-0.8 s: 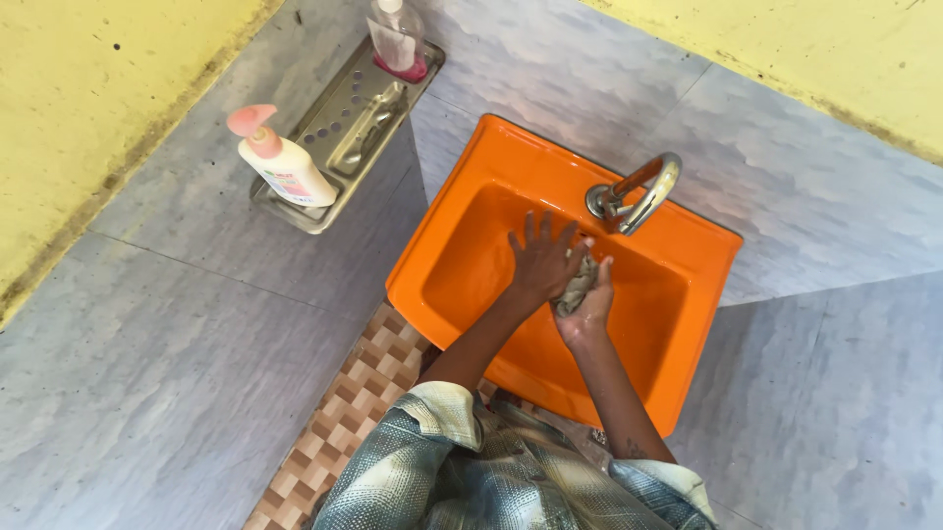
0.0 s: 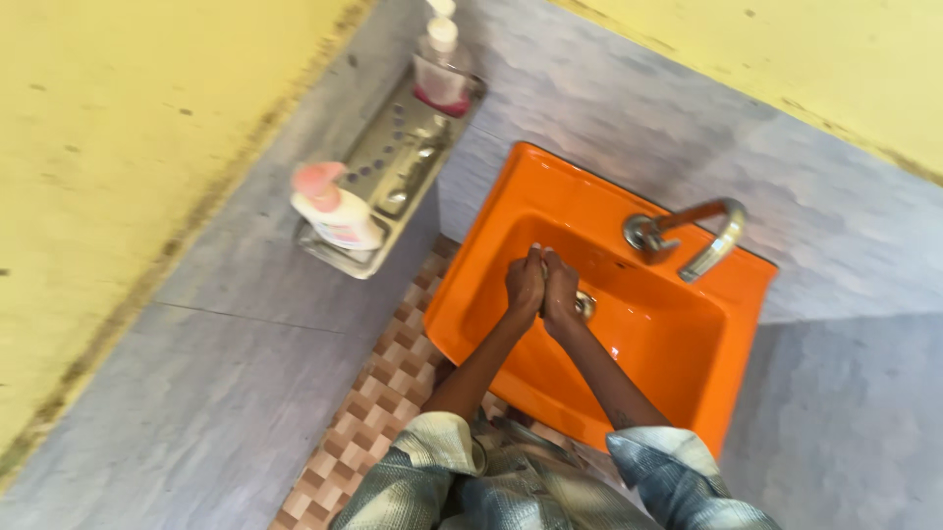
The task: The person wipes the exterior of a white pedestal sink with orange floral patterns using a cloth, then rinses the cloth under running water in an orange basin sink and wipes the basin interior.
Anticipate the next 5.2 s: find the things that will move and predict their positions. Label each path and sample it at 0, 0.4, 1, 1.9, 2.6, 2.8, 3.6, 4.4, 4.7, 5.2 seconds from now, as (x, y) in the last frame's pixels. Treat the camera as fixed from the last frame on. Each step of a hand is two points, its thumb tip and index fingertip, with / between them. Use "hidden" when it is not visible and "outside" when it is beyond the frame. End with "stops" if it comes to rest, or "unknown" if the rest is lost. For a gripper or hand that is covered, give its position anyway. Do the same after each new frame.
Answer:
grey-brown patterned cloth: (516, 239) (442, 162) (353, 172) stops
left hand: (534, 243)/(546, 269) (444, 217)/(482, 218) (460, 244)/(482, 250) (501, 304)/(490, 256) (462, 377)/(453, 316) (449, 349)/(430, 309) (536, 347)/(418, 226) unknown
right hand: (550, 248)/(536, 264) (456, 116)/(452, 133) (491, 201)/(485, 200) (647, 393)/(637, 376) (624, 447)/(662, 429) (648, 447)/(636, 419) (653, 440)/(681, 418) outside outside (849, 461)/outside

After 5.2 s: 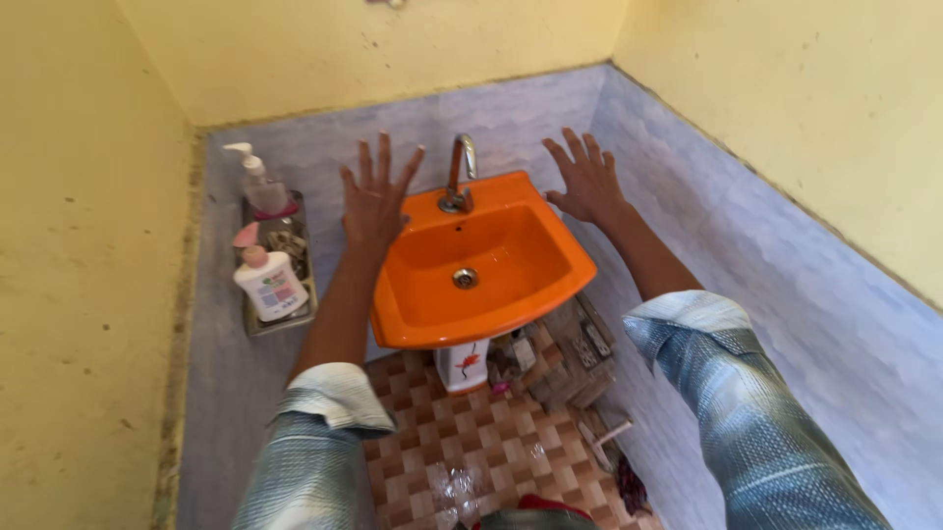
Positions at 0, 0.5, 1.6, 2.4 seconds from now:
left hand: (410, 219)/(419, 144) (412, 175)/(394, 165) (441, 304)/(440, 312) (416, 312)/(418, 317)
right hand: (549, 200)/(548, 141) (600, 164)/(591, 167) (567, 226)/(552, 241) (515, 260)/(505, 272)

